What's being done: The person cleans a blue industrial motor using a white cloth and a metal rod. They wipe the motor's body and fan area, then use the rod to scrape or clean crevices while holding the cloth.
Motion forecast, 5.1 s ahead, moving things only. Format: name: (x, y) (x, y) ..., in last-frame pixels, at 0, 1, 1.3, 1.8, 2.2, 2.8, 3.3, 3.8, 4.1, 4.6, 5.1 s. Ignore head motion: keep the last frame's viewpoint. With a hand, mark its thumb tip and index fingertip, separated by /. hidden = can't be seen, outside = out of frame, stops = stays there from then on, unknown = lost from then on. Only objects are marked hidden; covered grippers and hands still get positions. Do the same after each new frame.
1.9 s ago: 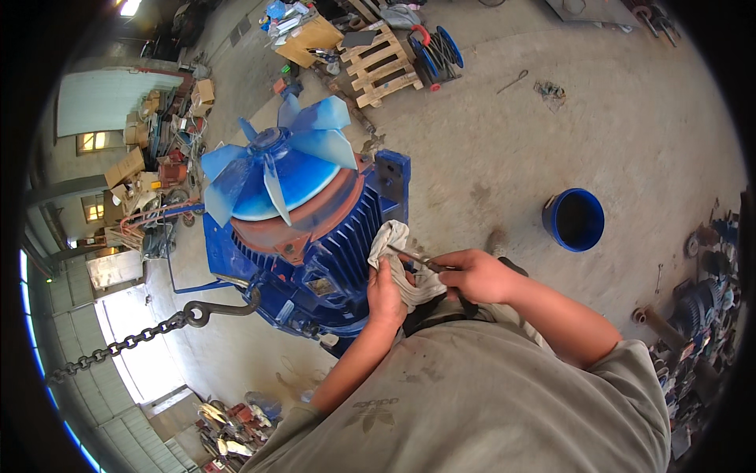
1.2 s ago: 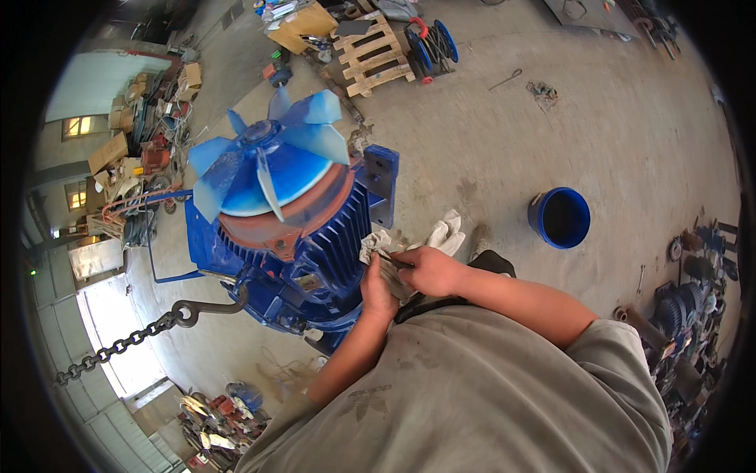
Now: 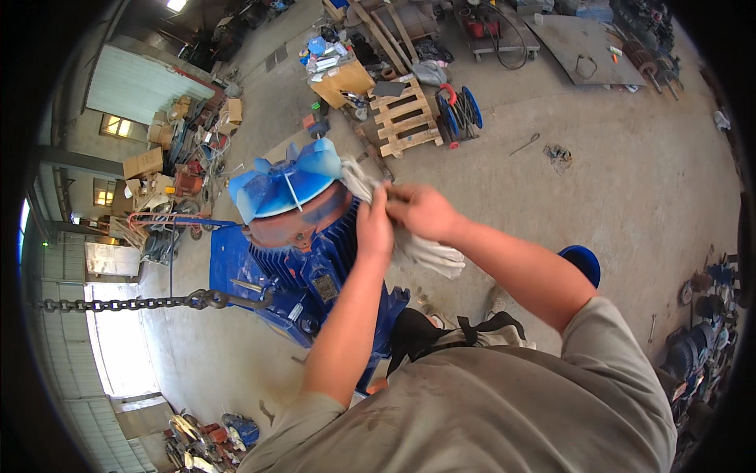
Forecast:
white cloth: (384, 210) (380, 290) (381, 293) (375, 283) (421, 273) (390, 301) (385, 303) (392, 290) (385, 275) (420, 208) (386, 280)
thin metal rod: (390, 195) (389, 282) (395, 292) (389, 287) (441, 288) (407, 300) (397, 301) (391, 283) (392, 274) (434, 242) (399, 288)
left hand: (380, 186)/(392, 184) (370, 283)/(381, 276) (377, 296)/(386, 286) (387, 279)/(394, 274) (433, 279)/(428, 263) (373, 290)/(388, 286) (368, 302)/(388, 294) (378, 288)/(392, 281) (381, 263)/(398, 260) (428, 221)/(437, 231) (388, 282)/(396, 283)
right hand: (387, 201)/(384, 204) (400, 291)/(395, 295) (401, 304)/(399, 310) (396, 294)/(389, 297) (446, 301)/(438, 289) (425, 313)/(418, 308) (401, 309)/(403, 309) (396, 287)/(396, 292) (396, 270)/(391, 278) (438, 251)/(428, 237) (405, 297)/(397, 289)

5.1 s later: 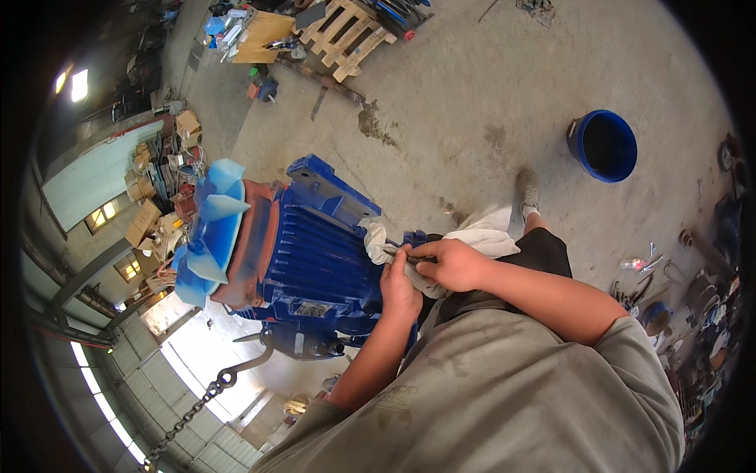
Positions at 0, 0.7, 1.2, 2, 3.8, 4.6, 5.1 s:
white cloth: (396, 251) (392, 231) (296, 185) (466, 229) (431, 245) (451, 239) (430, 228)
thin metal rod: (413, 257) (384, 235) (338, 170) (483, 267) (420, 245) (413, 247) (392, 234)
left hand: (400, 249)/(410, 243) (377, 232)/(388, 219) (330, 171)/(346, 156) (472, 244)/(481, 239) (411, 252)/(428, 235) (415, 249)/(419, 236) (389, 244)/(400, 231)
right hand: (423, 268)/(413, 257) (396, 241)/(391, 237) (351, 184)/(349, 185) (488, 277)/(485, 262) (439, 264)/(438, 249) (429, 267)/(420, 239) (408, 252)/(398, 234)

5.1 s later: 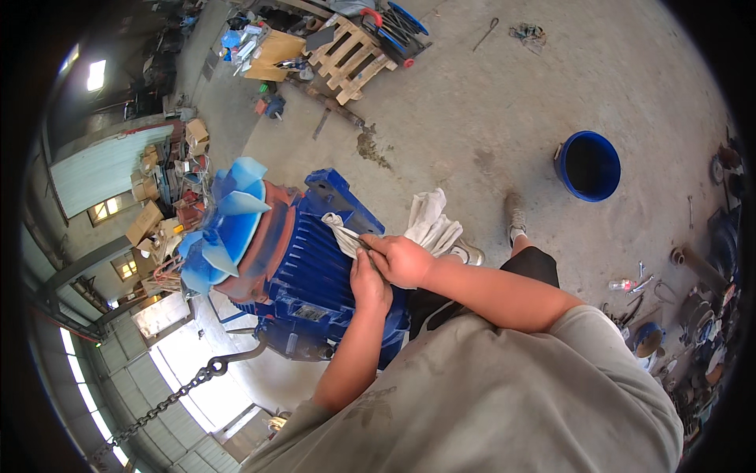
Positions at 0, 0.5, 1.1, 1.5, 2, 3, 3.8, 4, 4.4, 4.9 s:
white cloth: (396, 236) (334, 234) (328, 233) (400, 251) (387, 255) (491, 203) (382, 161) (376, 165) (444, 134) (371, 171)
thin metal rod: (358, 239) (329, 226) (334, 228) (383, 258) (381, 248) hidden hidden hidden hidden hidden
left hand: (357, 250)/(370, 241) (338, 243)/(349, 233) (343, 242)/(353, 228) (388, 263)/(400, 258) (381, 255)/(390, 247) (469, 213)/(473, 193) (309, 277)/(296, 272) (315, 267)/(298, 262) (316, 265)/(303, 260) (310, 263)/(300, 258)
right hand: (371, 256)/(364, 239) (347, 241)/(339, 232) (354, 241)/(345, 234) (393, 265)/(386, 257) (394, 258)/(393, 252) (516, 183)/(494, 178) (393, 165)/(381, 140) (391, 154)/(378, 131) (445, 97)/(437, 88) (396, 197)/(396, 189)

